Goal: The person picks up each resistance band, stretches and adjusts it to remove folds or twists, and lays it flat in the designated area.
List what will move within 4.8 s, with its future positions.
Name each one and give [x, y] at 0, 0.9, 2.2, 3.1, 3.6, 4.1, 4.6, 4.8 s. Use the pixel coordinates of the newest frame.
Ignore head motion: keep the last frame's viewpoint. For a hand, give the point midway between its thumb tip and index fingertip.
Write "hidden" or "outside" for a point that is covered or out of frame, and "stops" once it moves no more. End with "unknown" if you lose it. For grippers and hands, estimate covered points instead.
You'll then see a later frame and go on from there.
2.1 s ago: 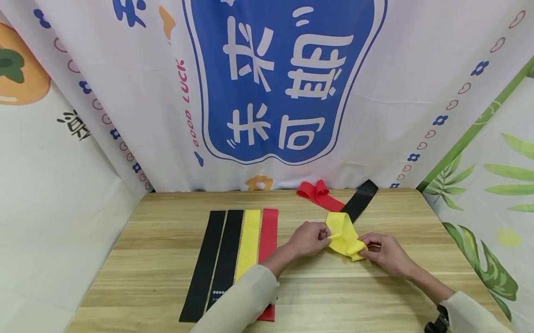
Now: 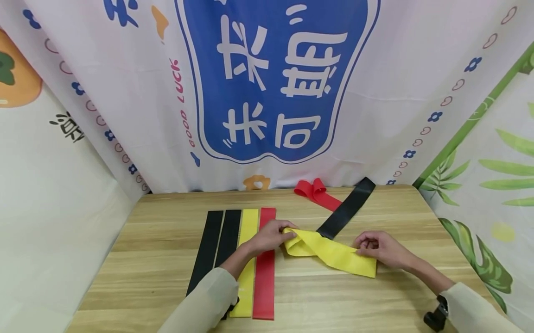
yellow resistance band: [330, 253] [326, 255] [328, 243] [330, 237] [331, 237] [331, 239] [326, 248] [326, 249]
left hand: [291, 234] [285, 232] [279, 233] [281, 235] [280, 232] [278, 231] [278, 239] [276, 241]
right hand: [347, 248] [348, 267] [357, 243] [367, 228] [365, 228] [366, 234] [358, 243] [356, 245]

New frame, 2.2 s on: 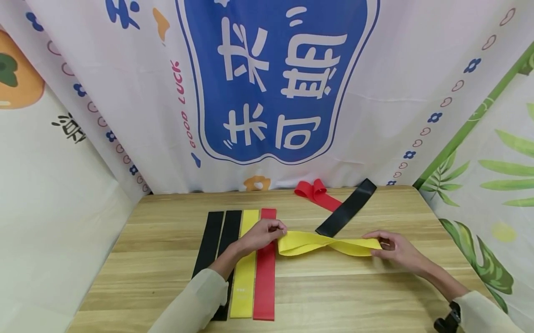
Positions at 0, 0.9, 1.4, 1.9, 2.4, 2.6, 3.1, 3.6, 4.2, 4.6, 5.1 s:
yellow resistance band: [328, 243] [331, 237] [331, 238] [331, 239] [326, 248] [326, 250] [330, 255] [332, 256] stops
left hand: [279, 233] [281, 235] [281, 233] [279, 232] [279, 240] [277, 241] [291, 240] [317, 240] [328, 245] [324, 247] [315, 240]
right hand: [358, 244] [367, 229] [365, 229] [366, 234] [358, 244] [356, 245] [354, 247] [351, 248] [352, 249] [353, 248] [353, 254]

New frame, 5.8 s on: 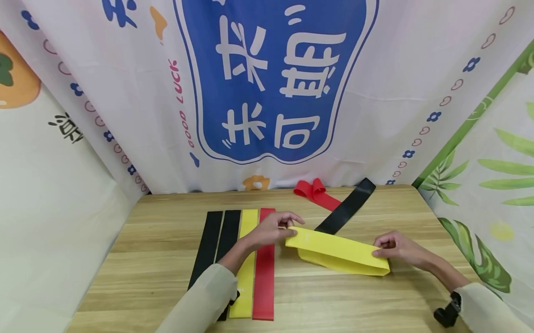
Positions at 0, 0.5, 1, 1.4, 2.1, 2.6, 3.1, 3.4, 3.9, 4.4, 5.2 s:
yellow resistance band: [336, 250] [332, 247] [328, 248] [326, 248] [324, 251] [323, 252] [322, 251] [320, 249] [313, 246] [309, 244] [299, 245]
left hand: [293, 229] [283, 231] [278, 234] [275, 234] [272, 238] [270, 244] [269, 252] [268, 256] [270, 265] [269, 274] [274, 285]
right hand: [366, 254] [366, 253] [363, 254] [365, 254] [364, 249] [360, 240] [358, 232] [354, 229] [343, 218] [333, 208] [309, 199]

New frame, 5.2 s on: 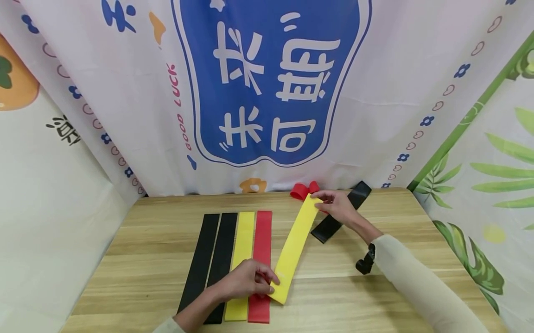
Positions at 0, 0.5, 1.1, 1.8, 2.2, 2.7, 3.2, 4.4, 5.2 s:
yellow resistance band: [295, 247] [289, 249] [285, 255] [283, 260] [282, 261] [282, 262] [280, 268] stops
left hand: [270, 287] [272, 294] [272, 299] [273, 307] [272, 309] [271, 312] [274, 299] [293, 240] [307, 232]
right hand: [306, 201] [292, 201] [280, 205] [274, 211] [273, 213] [274, 214] [280, 210] [328, 197] [348, 193]

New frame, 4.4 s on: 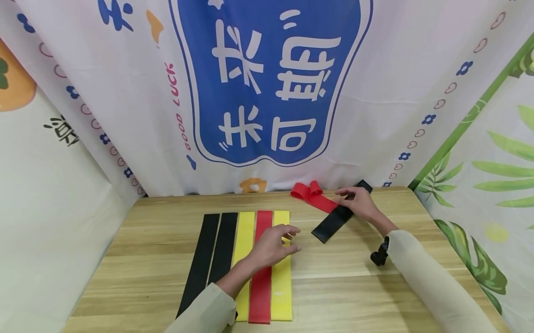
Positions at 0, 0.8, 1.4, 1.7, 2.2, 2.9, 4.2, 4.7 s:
left hand: [293, 241] [308, 232] [311, 232] [313, 233] [316, 233] [312, 235] [314, 241] [312, 245]
right hand: [329, 197] [349, 192] [352, 192] [354, 193] stops

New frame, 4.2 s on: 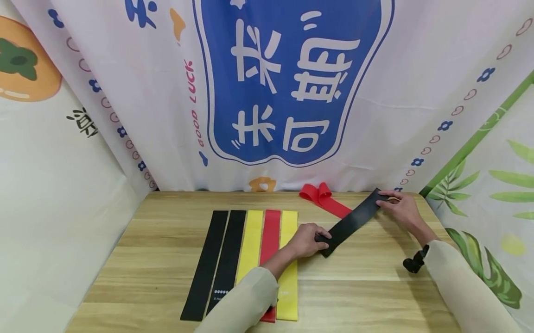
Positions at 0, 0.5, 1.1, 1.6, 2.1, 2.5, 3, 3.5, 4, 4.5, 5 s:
black resistance band: [351, 223] [349, 224] [346, 227] [339, 229] [335, 233] [330, 236] [325, 242] [320, 246] [316, 253] [313, 259] [311, 262]
left hand: [322, 242] [320, 247] [319, 255] [316, 261] [314, 270] [312, 275] [312, 282] [309, 288] [305, 295] [304, 302] [304, 306]
right hand: [370, 197] [367, 196] [358, 195] [350, 193] [341, 194] [335, 195] [326, 197] [319, 199] [312, 205] [307, 211] [303, 214]

